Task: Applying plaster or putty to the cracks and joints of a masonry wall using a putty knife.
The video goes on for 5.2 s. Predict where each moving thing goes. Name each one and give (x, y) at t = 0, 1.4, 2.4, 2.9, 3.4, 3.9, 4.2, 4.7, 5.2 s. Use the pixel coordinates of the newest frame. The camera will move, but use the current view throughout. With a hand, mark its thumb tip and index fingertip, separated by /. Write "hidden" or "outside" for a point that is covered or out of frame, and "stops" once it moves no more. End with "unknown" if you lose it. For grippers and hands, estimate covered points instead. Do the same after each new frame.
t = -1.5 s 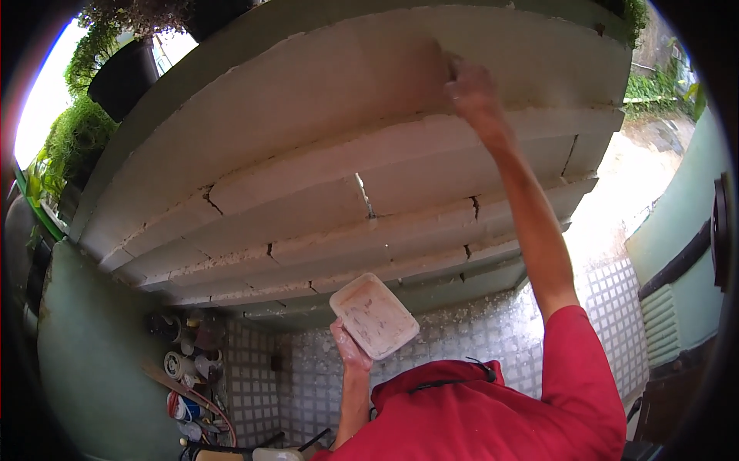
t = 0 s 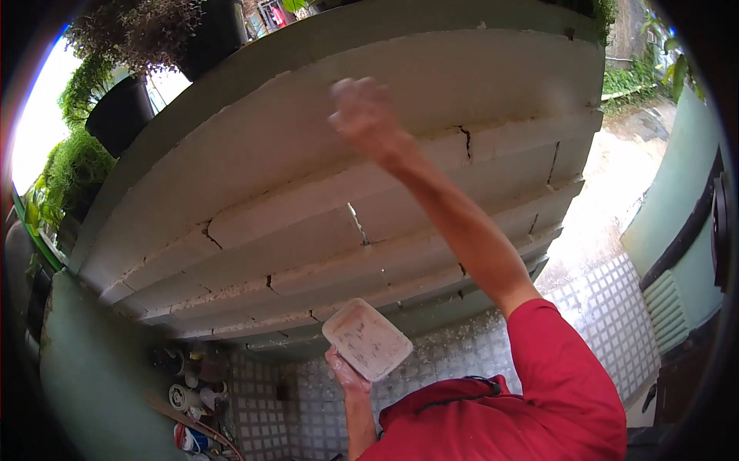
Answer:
white plastic putty tray: (367, 339) (352, 345) (338, 349) (336, 356) (328, 352) (328, 351) (345, 351) (396, 326) (431, 326)
red putty scraper: (345, 97) (364, 74) (347, 100) (420, 78) (304, 105) (302, 100) (396, 208) (423, 317) (469, 302)
left hand: (332, 346)/(345, 327) (316, 351)/(329, 333) (304, 356)/(317, 337) (299, 363)/(313, 344) (292, 358)/(307, 341) (292, 356)/(308, 338) (309, 351)/(327, 335) (361, 319)/(389, 307) (395, 323)/(418, 310)
right hand: (342, 105)/(350, 93) (351, 100)/(337, 74) (345, 122)/(317, 99) (412, 88)/(406, 79) (312, 116)/(313, 101) (303, 117)/(303, 100) (395, 205)/(384, 186) (426, 297)/(426, 301) (476, 304)/(472, 287)

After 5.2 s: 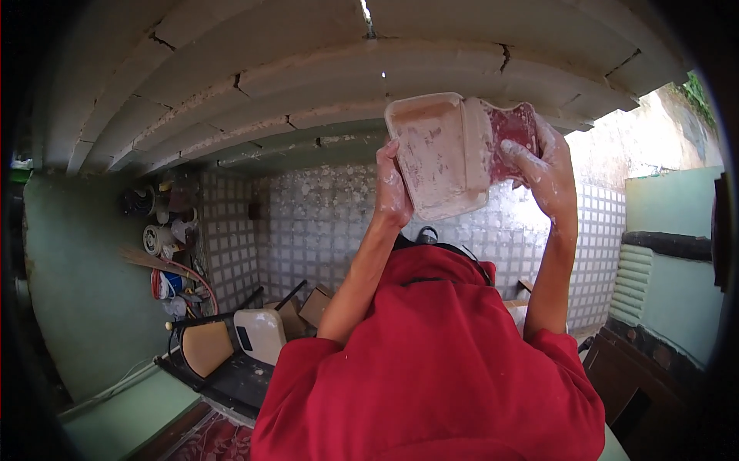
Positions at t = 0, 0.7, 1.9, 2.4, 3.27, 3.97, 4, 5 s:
white plastic putty tray: (435, 157) (432, 162) (425, 153) (420, 159) (383, 145) (330, 162) (328, 162) hidden
red putty scraper: (498, 143) (477, 166) (425, 155) (420, 166) (456, 104) hidden hidden outside
left hand: (389, 141)/(421, 131) (389, 148)/(411, 133) (378, 129)/(411, 121) (378, 130)/(412, 130) (343, 126)/(374, 118) (291, 149)/(319, 139) (287, 151)/(315, 140) unknown
right hand: (508, 150)/(505, 127) (491, 168)/(492, 144) (440, 157)/(442, 143) (430, 169)/(424, 154) (473, 108)/(459, 90) unknown

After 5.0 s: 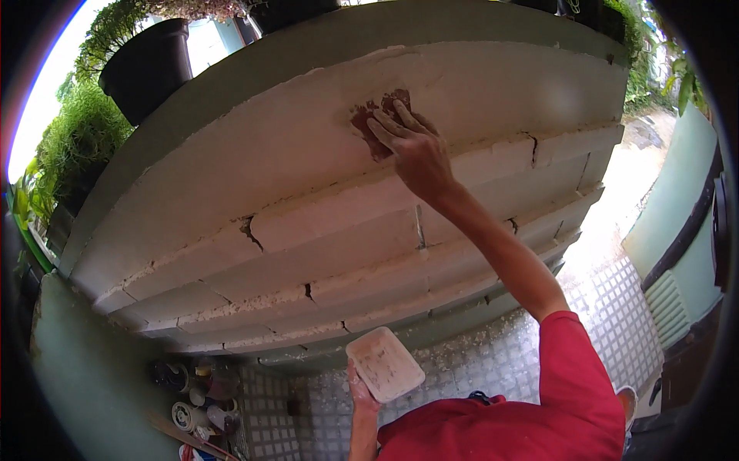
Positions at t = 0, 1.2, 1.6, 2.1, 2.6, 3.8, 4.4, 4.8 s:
red putty scraper: (380, 119) (427, 90) (439, 118) (436, 119) (415, 96) (403, 161) (457, 173) (420, 154)
right hand: (408, 136)/(381, 113) (444, 123)/(426, 109) (451, 150)/(434, 132) (457, 145)/(434, 122) (431, 122)/(403, 102) (419, 176)/(410, 172) (471, 161)/(461, 163) (425, 133)/(413, 135)

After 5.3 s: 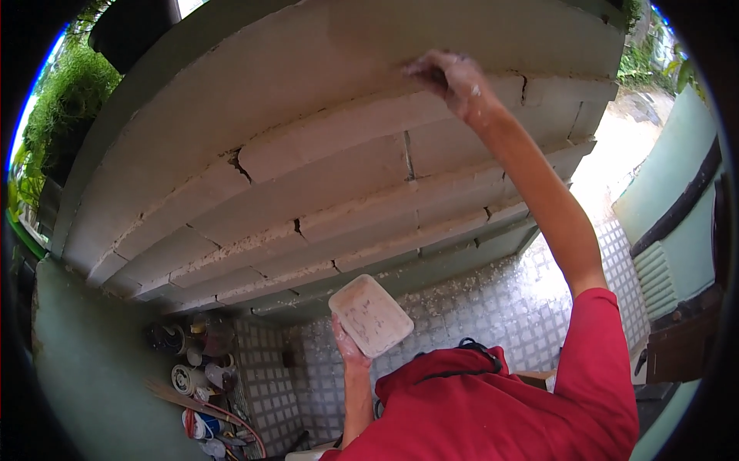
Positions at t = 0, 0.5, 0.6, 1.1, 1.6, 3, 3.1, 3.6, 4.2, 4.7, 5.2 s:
white plastic putty tray: (371, 316) (372, 317) (371, 317) (370, 319) (361, 322) (365, 311) (366, 310) (365, 306) (353, 316) (346, 324) (345, 329)
red putty scraper: (425, 74) (373, 71) (384, 96) (429, 75) (427, 46) (411, 40) (462, 18) (436, 10) (353, 30) (352, 72) (351, 75)
right hand: (421, 55)/(407, 57) (377, 49)/(364, 50) (381, 69)/(370, 72) (420, 69)/(416, 76) (420, 61)/(421, 51) (417, 57)/(406, 38) (453, 33)/(450, 12) (419, 27)/(420, 3) (360, 46)/(347, 38) (354, 92)/(346, 88) (343, 86)/(345, 86)

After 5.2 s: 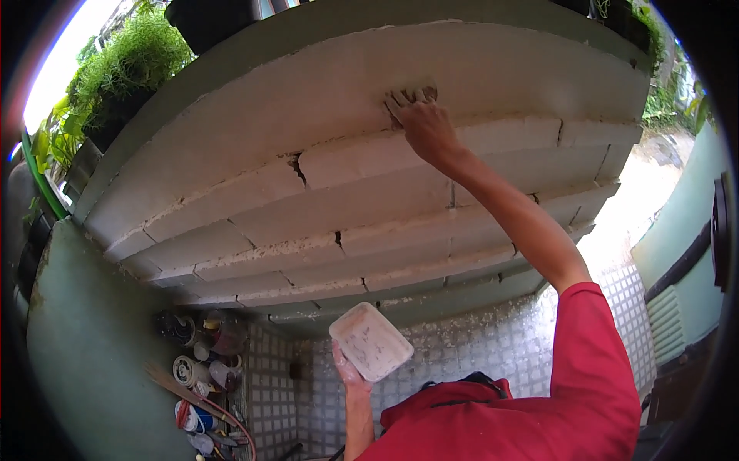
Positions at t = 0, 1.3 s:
red putty scraper: (410, 103) (416, 123)
right hand: (402, 112)/(404, 112) (420, 128)/(412, 126)

